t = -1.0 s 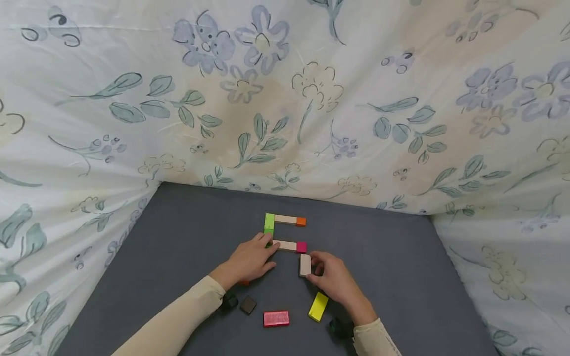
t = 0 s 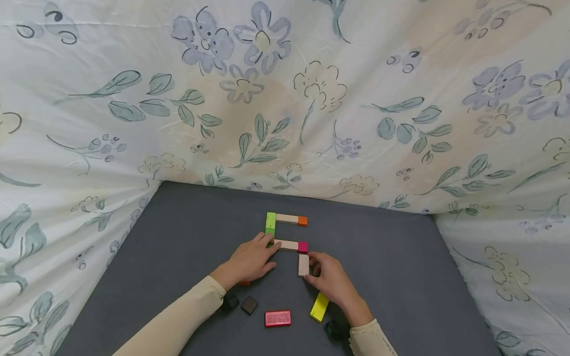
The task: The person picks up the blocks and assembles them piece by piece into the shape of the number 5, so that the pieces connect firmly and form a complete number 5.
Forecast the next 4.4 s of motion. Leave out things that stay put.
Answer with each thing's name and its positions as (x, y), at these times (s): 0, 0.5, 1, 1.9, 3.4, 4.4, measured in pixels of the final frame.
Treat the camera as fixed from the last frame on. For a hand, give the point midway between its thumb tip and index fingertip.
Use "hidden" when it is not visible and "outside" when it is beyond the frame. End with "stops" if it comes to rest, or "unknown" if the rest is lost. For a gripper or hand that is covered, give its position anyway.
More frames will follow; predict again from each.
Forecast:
left hand: (281, 256) (280, 256) (280, 256) (280, 256) (281, 255) (317, 312)

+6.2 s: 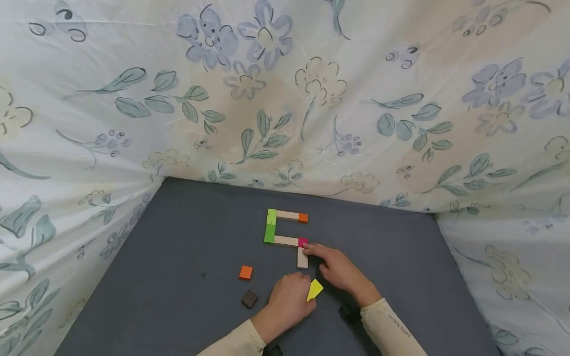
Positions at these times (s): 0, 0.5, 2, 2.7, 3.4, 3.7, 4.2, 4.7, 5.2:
yellow rectangular block: (313, 291) (304, 282) (299, 278) stops
pinkish-red rectangular block: (277, 313) (277, 313) (277, 313) (277, 313) (277, 313) (277, 313) (277, 315) (277, 310) (277, 299)
left hand: (312, 298) (303, 288) (299, 283) (298, 283) (297, 281) (288, 281) (285, 317) (282, 313) (282, 302)
right hand: (314, 259) (314, 259) (312, 258) (311, 259) (320, 257) (320, 269) (307, 295) stops

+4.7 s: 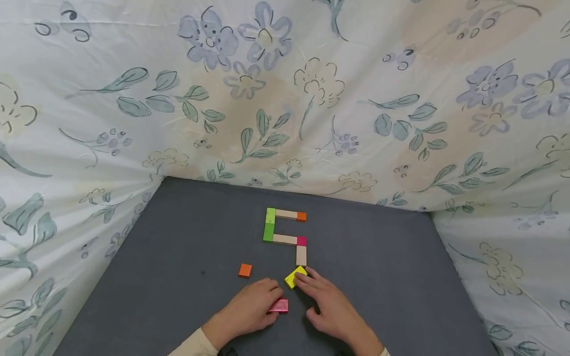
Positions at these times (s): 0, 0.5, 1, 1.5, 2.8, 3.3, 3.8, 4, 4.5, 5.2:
pinkish-red rectangular block: (278, 306) (277, 295) (279, 292) stops
left hand: (282, 309) (281, 299) (283, 293) (283, 292) (284, 291) (284, 291) (284, 290) (284, 291) (280, 281) (251, 298)

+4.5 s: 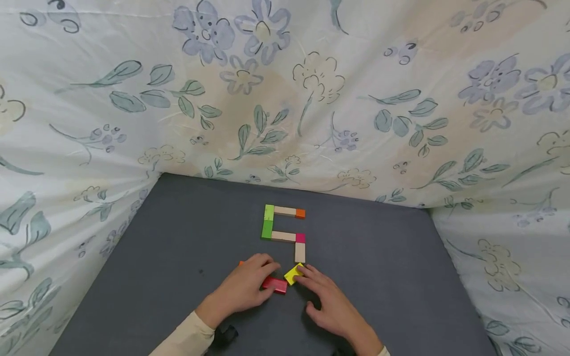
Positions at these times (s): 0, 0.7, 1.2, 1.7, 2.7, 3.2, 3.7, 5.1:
dark brown square block: hidden (248, 294) (246, 295) (248, 291) (256, 283) stops
left hand: (279, 280) (249, 296) (252, 302) (253, 296) (260, 285) (260, 284) (248, 272) (247, 268)
right hand: (302, 292) (295, 296) (287, 302) (288, 302) (289, 303) (288, 304) (287, 304) (298, 294)

